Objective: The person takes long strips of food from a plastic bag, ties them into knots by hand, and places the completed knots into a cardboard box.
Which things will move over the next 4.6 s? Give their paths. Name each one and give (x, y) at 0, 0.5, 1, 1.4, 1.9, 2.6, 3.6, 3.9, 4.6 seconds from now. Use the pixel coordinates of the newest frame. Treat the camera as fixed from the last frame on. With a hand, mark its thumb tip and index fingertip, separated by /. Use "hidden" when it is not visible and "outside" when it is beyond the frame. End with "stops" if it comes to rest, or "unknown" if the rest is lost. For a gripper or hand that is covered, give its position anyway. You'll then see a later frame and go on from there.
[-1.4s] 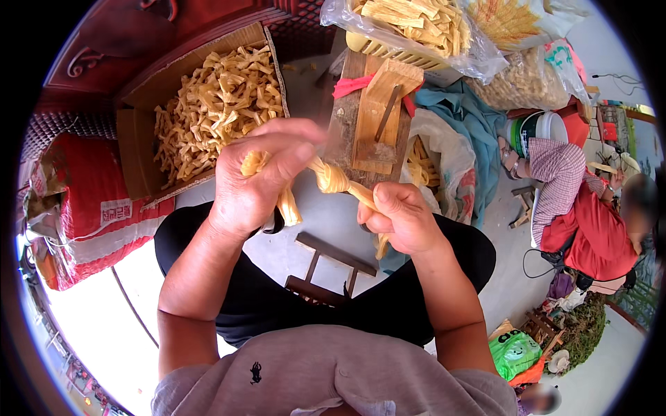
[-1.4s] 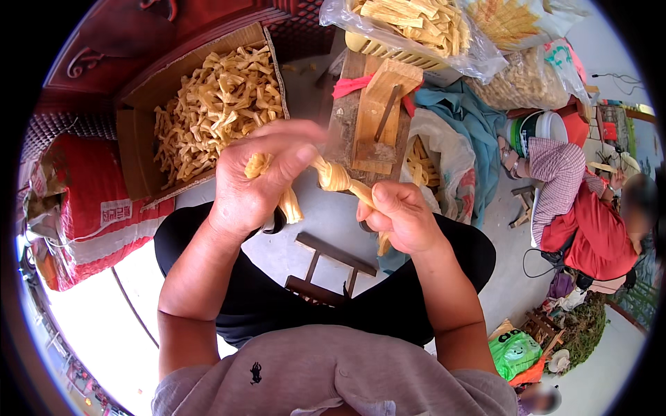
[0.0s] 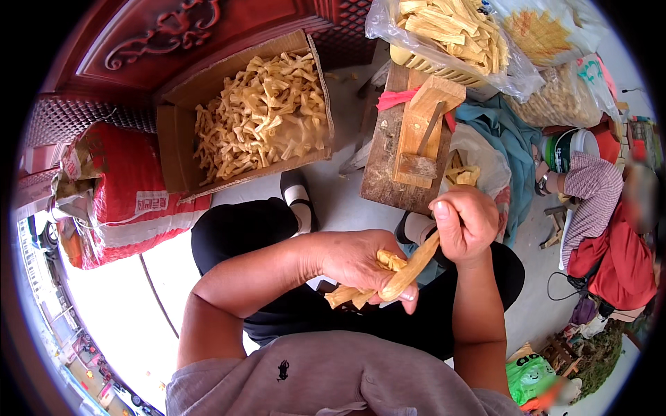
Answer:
long yellow tofu skin strip: (411, 268) (387, 207) (390, 208) (378, 189) (418, 146) (392, 253) (379, 200) (388, 200) (415, 146)
bunch of tofu skin knots: (366, 281) (366, 232) (365, 215) (352, 207) (378, 158) (356, 248) (369, 221) (323, 193) (384, 157)
left hand: (417, 296)/(404, 301) (383, 212)/(389, 197) (384, 208)/(386, 198) (396, 208)/(392, 191) (401, 140)/(400, 138) (386, 249)/(383, 251) (373, 214)/(385, 199) (355, 165)/(361, 169) (403, 140)/(402, 135)
right hand: (429, 200)/(438, 205) (402, 194)/(394, 194) (393, 198)/(389, 211) (402, 196)/(388, 229) (433, 146)/(447, 149) (410, 208)/(412, 198) (384, 205)/(390, 203) (414, 194)/(399, 228) (431, 150)/(446, 153)

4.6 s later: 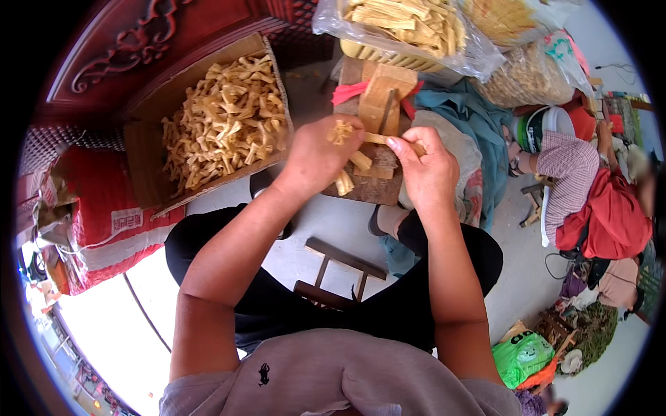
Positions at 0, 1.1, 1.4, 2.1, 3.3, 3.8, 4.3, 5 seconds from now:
long yellow tofu skin strip: (377, 138) (385, 193) (398, 240) (392, 215) (347, 189) (373, 157) (358, 166) (384, 213)
left hand: (362, 134)/(362, 129) (371, 176)/(369, 176) (400, 243)/(392, 242) (374, 230)/(358, 212) (330, 166)/(331, 156) (349, 148)/(351, 145) (350, 141)/(354, 136) (384, 198)/(371, 214)
right hand: (394, 141)/(409, 143) (378, 192)/(389, 191) (386, 213)/(393, 215) (403, 198)/(389, 193) (370, 195)/(356, 225) (393, 156)/(398, 160) (360, 177)/(375, 182) (362, 219)/(380, 217)

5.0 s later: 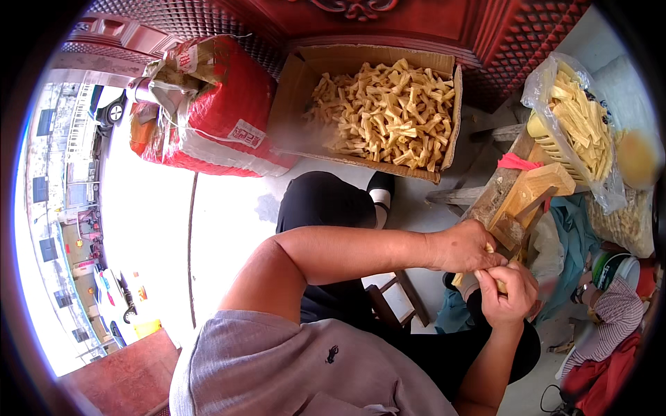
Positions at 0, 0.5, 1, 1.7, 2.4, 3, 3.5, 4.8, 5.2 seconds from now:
long yellow tofu skin strip: (495, 272) (472, 264) (475, 229) (487, 255) (482, 251) (513, 227) (521, 228) (474, 269) (470, 260)
bunch of tofu skin knots: hidden hidden hidden (462, 235) (452, 212) (477, 209) (483, 195) (457, 270) (453, 274)
left hand: (500, 261)/(481, 267) (467, 273)/(493, 265) (474, 220)/(491, 208) (493, 248)/(491, 247) (491, 213)/(485, 219) (505, 210)/(504, 209) (504, 195)/(509, 189) (463, 311)/(486, 294) (469, 264)/(493, 253)
right hand: (481, 268)/(496, 274) (470, 257)/(463, 260) (490, 239)/(486, 241) (500, 256)/(469, 272) (496, 268)/(471, 284) (523, 237)/(525, 243) (514, 232)/(525, 238) (499, 244)/(497, 263) (478, 251)/(473, 251)

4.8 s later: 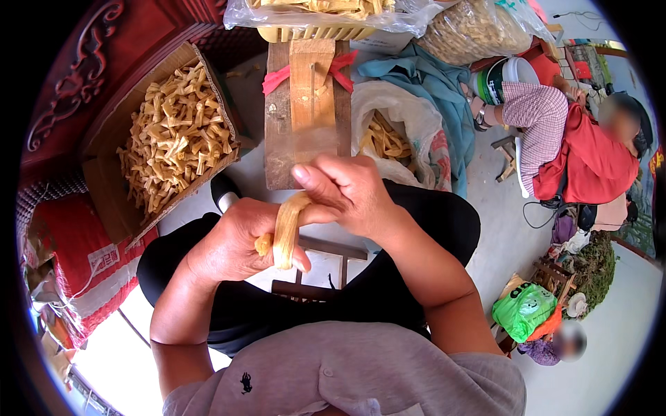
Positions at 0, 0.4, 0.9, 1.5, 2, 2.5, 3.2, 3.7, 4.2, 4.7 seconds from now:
long yellow tofu skin strip: (287, 224) (285, 215) (291, 191) (274, 177) (311, 135) (291, 164) (292, 160) (341, 253) (326, 204) (321, 179)
bunch of tofu skin knots: (263, 245) (278, 244) (285, 218) (225, 201) (251, 161) (249, 172) (258, 192) (304, 265) (314, 251) (290, 233)
left hand: (308, 273)/(322, 235) (290, 217)/(295, 191) (280, 205)/(286, 190) (267, 182)/(271, 175) (281, 131)/(287, 127) (283, 134)/(287, 142) (273, 167)/(281, 152) (348, 275)/(342, 278) (306, 211)/(292, 206) (304, 193)/(298, 182)
right hand: (297, 176)/(320, 190) (286, 200)/(283, 203) (288, 200)/(302, 197) (302, 179)/(304, 210) (330, 132)/(345, 135) (299, 152)/(311, 155) (309, 160)/(319, 159) (331, 188)/(344, 186) (318, 177)/(316, 185) (335, 158)/(326, 165)

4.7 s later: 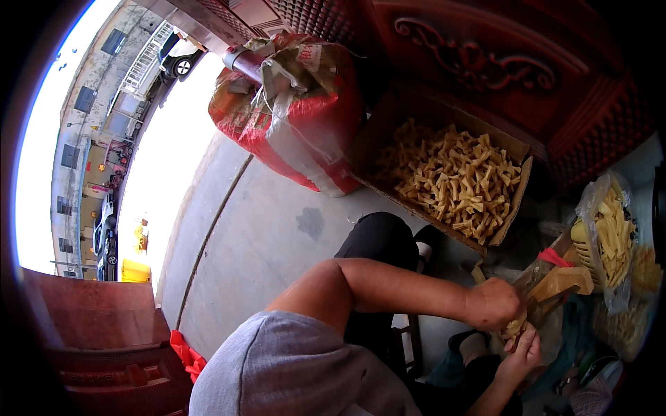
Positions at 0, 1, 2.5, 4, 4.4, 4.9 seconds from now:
long yellow tofu skin strip: (514, 329) (520, 317) (504, 331) (543, 299) (541, 308) (493, 328)
bunch of tofu skin knots: (489, 337) (503, 295) (488, 332) (522, 285) (520, 283) (483, 312)
left hand: (503, 324)/(507, 316) (526, 304)/(523, 300) (503, 328)/(519, 325) (542, 287)/(539, 283) (540, 285)/(539, 282) (502, 315)/(503, 317)
right hand: (531, 328)/(520, 324) (527, 324)/(517, 327) (512, 325)/(511, 322) (549, 306)/(550, 312) (541, 316)/(550, 313) (508, 322)/(521, 318)

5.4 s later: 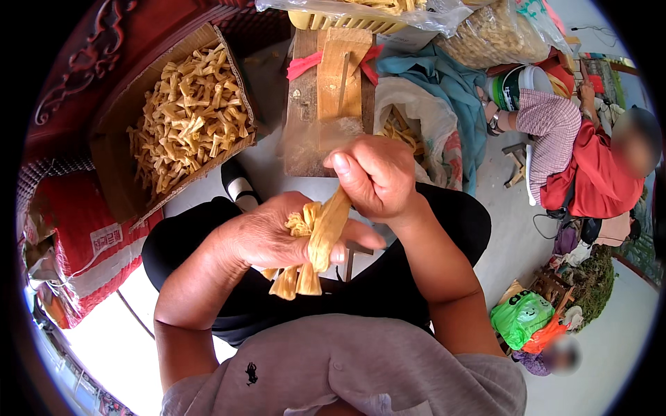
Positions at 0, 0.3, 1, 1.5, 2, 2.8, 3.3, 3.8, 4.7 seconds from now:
long yellow tofu skin strip: (329, 224) (319, 191) (311, 181) (313, 175) (330, 152) (326, 146) (352, 217) (309, 250) (324, 336)
bunch of tofu skin knots: (298, 250) (297, 210) (302, 195) (237, 182) (268, 169) (287, 169) (312, 261) (302, 275) (309, 355)
left hand: (353, 253)/(362, 241) (320, 203)/(346, 180) (303, 189)/(312, 172) (272, 146)/(277, 145) (302, 153)/(297, 139) (310, 138)/(312, 138) (357, 252)/(373, 246) (307, 278)/(294, 267) (317, 336)/(321, 338)
right hand: (332, 161)/(343, 163) (311, 169)/(311, 187) (315, 184)/(316, 173) (337, 164)/(329, 201) (351, 148)/(353, 152) (339, 145)/(333, 125) (355, 153)/(355, 157) (279, 219)/(281, 214) (325, 324)/(322, 329)

